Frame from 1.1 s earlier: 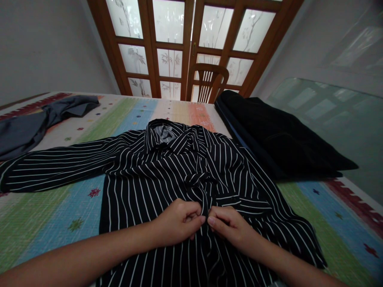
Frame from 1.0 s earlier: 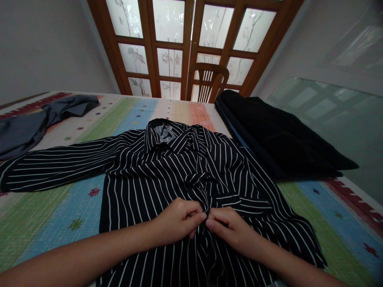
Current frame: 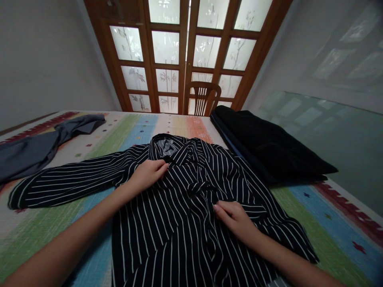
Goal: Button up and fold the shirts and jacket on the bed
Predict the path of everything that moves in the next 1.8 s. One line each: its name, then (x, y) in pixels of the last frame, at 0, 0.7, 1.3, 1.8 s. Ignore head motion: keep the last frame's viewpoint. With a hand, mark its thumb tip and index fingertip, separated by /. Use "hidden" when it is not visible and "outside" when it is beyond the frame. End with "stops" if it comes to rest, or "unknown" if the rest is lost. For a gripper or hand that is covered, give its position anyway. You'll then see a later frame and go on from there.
black shirt with white stripes: (194, 227) (181, 209) (183, 205) (188, 208)
left hand: (169, 165)/(164, 174) (133, 153)/(134, 145) (130, 156)/(128, 158) (114, 150)/(112, 155)
right hand: (214, 206)/(223, 220) (188, 154)/(175, 151) (205, 138)/(205, 139) (242, 134)/(239, 138)

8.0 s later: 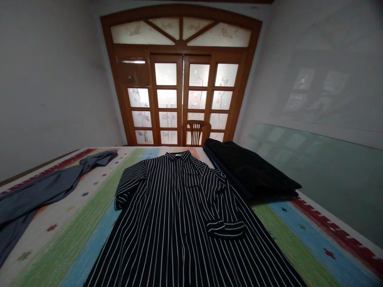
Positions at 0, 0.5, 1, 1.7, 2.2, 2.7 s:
black shirt with white stripes: (181, 211) (181, 211) (181, 211) (176, 203) (167, 197) (163, 193)

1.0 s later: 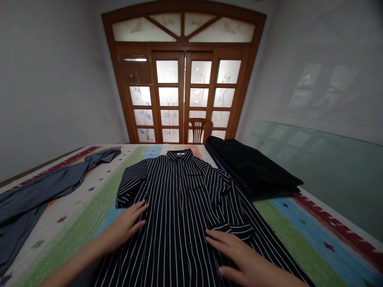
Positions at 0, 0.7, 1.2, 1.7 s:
black shirt with white stripes: (183, 211) (178, 200) (170, 194) (167, 191)
left hand: (143, 222)/(148, 206) (142, 180)/(140, 177) (127, 178)/(130, 175) (122, 173)/(127, 171)
right hand: (221, 274)/(206, 241) (193, 186)/(194, 177) (184, 179)/(185, 171) (201, 205)/(192, 193)

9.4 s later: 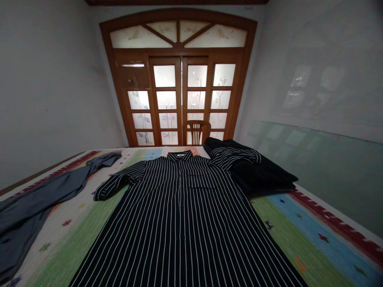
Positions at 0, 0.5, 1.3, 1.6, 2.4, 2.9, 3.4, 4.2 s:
black shirt with white stripes: (181, 207) (181, 207) (181, 207) (180, 201) stops

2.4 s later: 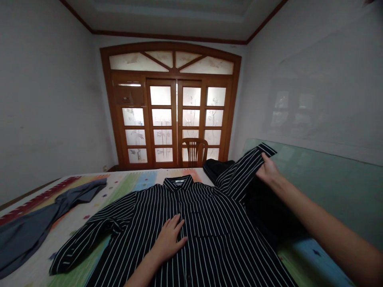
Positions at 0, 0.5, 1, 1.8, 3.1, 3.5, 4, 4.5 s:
left hand: (187, 239)/(185, 222) (160, 209)/(163, 206) (172, 214)/(170, 204) (182, 232)/(182, 216) (154, 212)/(151, 203) (143, 212)/(137, 205) (140, 212)/(133, 204) (157, 217)/(153, 203)
right hand: (255, 153)/(242, 152) (210, 239)/(199, 213) (228, 224)/(218, 205) (231, 217)/(222, 211) (207, 193)/(212, 188) (204, 193)/(210, 188) (200, 191)/(207, 187) (205, 192)/(204, 187)

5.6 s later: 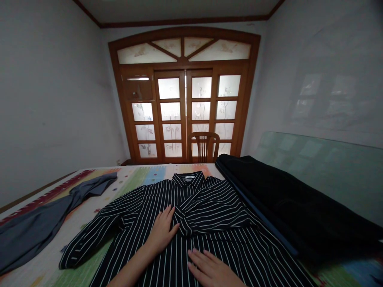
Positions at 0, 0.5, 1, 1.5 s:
left hand: (176, 223)/(174, 209) (110, 236)/(110, 246) unknown
right hand: outside/(185, 266) outside/(184, 276) outside/(184, 277) outside/(181, 274)

